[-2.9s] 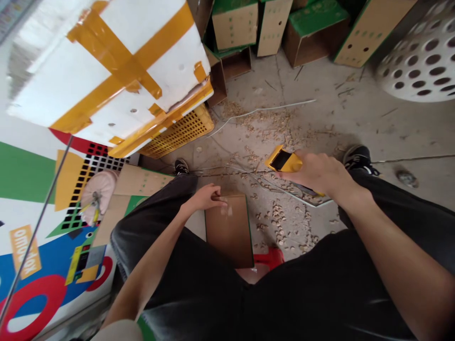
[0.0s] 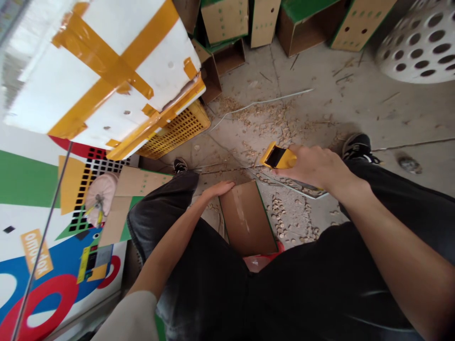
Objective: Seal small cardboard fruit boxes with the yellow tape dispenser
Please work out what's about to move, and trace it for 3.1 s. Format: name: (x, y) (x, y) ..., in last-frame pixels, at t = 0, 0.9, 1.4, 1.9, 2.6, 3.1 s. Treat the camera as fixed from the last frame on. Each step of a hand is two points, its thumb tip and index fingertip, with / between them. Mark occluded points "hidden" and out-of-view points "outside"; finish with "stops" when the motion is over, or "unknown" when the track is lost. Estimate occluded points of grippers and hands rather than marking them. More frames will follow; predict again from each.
left hand: (233, 183)/(236, 185) (248, 228)/(237, 186) (241, 211)/(236, 184) (241, 219)/(235, 183) (237, 220)/(236, 183) (243, 226)/(243, 186)

